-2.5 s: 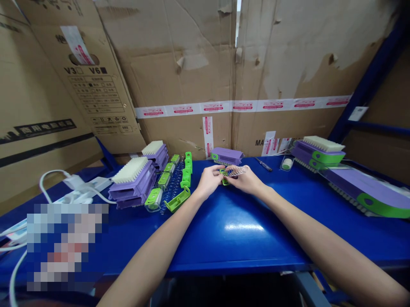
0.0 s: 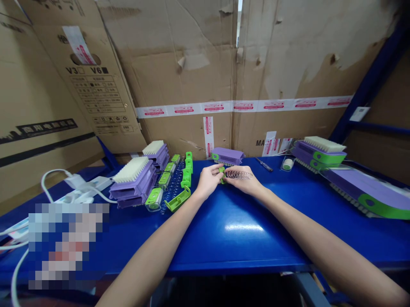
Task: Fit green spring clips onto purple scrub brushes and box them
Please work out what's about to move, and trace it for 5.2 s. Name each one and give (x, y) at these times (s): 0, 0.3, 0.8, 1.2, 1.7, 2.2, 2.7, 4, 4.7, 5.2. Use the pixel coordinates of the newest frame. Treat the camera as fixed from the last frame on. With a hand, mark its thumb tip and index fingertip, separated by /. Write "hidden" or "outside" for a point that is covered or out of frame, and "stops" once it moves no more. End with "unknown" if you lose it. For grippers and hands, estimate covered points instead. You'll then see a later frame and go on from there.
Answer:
green plastic clip: (222, 175) (222, 173) (222, 174) (223, 174) (222, 175) (221, 176) (222, 176) (224, 184) stops
metal coil spring: (239, 175) (243, 169) (242, 171) (242, 172) (241, 172) (241, 172) (240, 173) (236, 173) (220, 169) (234, 178)
left hand: (225, 174)/(224, 164) (227, 170)/(223, 161) (224, 177)/(223, 163) (223, 176)/(227, 164) (222, 177)/(225, 166) (222, 175)/(223, 164) (225, 176)/(225, 166) (226, 187)/(230, 174) stops

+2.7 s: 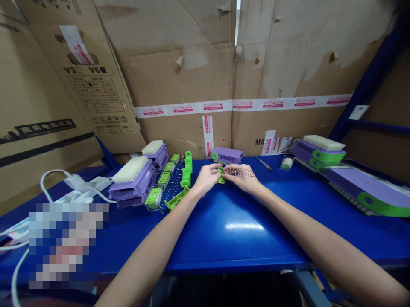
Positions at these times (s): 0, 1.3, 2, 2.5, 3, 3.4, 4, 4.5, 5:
metal coil spring: (240, 172) (235, 172) (219, 168) (233, 177) (229, 177) (231, 175) (232, 166) (229, 170) (229, 158)
left hand: (224, 175)/(224, 165) (225, 186)/(229, 173) (224, 184)/(225, 172) (223, 186)/(229, 172) (226, 184)/(229, 173) (225, 186)/(229, 174) (224, 182)/(227, 169) stops
right hand: (223, 175)/(222, 172) (223, 182)/(222, 181) (222, 181)/(219, 175) (223, 183)/(221, 178) (223, 182)/(224, 178) (225, 183)/(224, 179) (223, 181)/(222, 176) (223, 180)/(221, 175) (223, 178)/(221, 174)

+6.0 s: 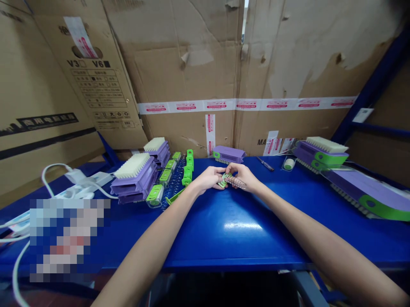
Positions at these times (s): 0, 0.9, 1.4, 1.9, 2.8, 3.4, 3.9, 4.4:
green plastic clip: (224, 181) (225, 180) (226, 172) (226, 174) (226, 169) (233, 169) (241, 170) (251, 192)
metal coil spring: (236, 182) (233, 156) (232, 153) (239, 152) (234, 149) (243, 147) (242, 149) (240, 175)
left hand: (224, 183)/(233, 172) (227, 175)/(225, 169) (238, 173)/(233, 172) (237, 179)/(230, 174) (233, 173)/(228, 167) (225, 179)/(224, 165) stops
right hand: (222, 180)/(227, 175) (223, 172)/(222, 171) (229, 164)/(227, 168) (228, 165)/(227, 166) (234, 159)/(232, 164) (232, 163)/(235, 165) (240, 168)/(244, 173) (245, 189)/(255, 192)

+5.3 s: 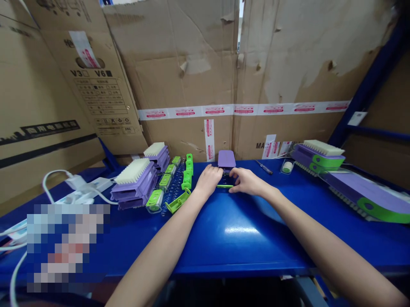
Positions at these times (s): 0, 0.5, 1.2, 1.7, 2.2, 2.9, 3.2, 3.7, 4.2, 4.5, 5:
green plastic clip: (225, 186) (223, 182) (228, 170) (230, 169) (232, 170) (231, 171) stops
purple scrub brush: (226, 159) (223, 162) (225, 164) (227, 165) stops
left hand: (218, 174)/(219, 175) (215, 170)/(218, 168) (217, 168)/(223, 162) (220, 169)/(224, 161) (222, 178)/(224, 158) (213, 174)/(226, 162) (218, 173)/(224, 163) stops
right hand: (230, 190)/(230, 178) (230, 183)/(232, 185) (234, 172)/(237, 176) (232, 174)/(227, 160) (235, 171)/(229, 165) (232, 174)/(228, 168) (232, 173)/(228, 166) (234, 171)/(229, 164) (232, 171)/(228, 165) stops

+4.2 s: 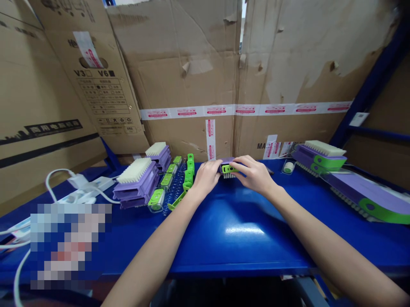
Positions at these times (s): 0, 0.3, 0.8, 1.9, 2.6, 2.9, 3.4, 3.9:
small green and white brush head: (289, 167) (289, 167) (289, 167) (289, 167) (282, 163) (280, 161) (275, 158) hidden
right hand: (234, 172)/(229, 166) (232, 172)/(227, 166) (232, 172)/(228, 164) (232, 171)/(229, 162) (274, 165)/(281, 164) (277, 168)/(283, 165) (277, 150)/(269, 151) (250, 166)/(256, 164)

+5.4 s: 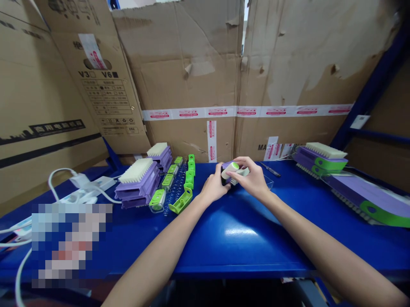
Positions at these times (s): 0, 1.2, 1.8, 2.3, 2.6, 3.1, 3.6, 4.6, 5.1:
purple scrub brush: (234, 171) (234, 171) (235, 169) (243, 163) stops
small green and white brush head: (231, 171) (214, 171) (207, 161) (216, 164) (218, 163) (220, 164) (221, 167) stops
left hand: (229, 184)/(224, 164) (214, 177)/(214, 167) (211, 165)/(207, 154) (219, 164)/(216, 155) (221, 163)/(216, 156) (231, 176)/(221, 156) (229, 179)/(223, 161) stops
right hand: (228, 172)/(233, 161) (235, 175)/(238, 160) (239, 172)/(240, 159) (252, 156)/(251, 152) (254, 155)/(253, 150) (253, 155)/(251, 154) stops

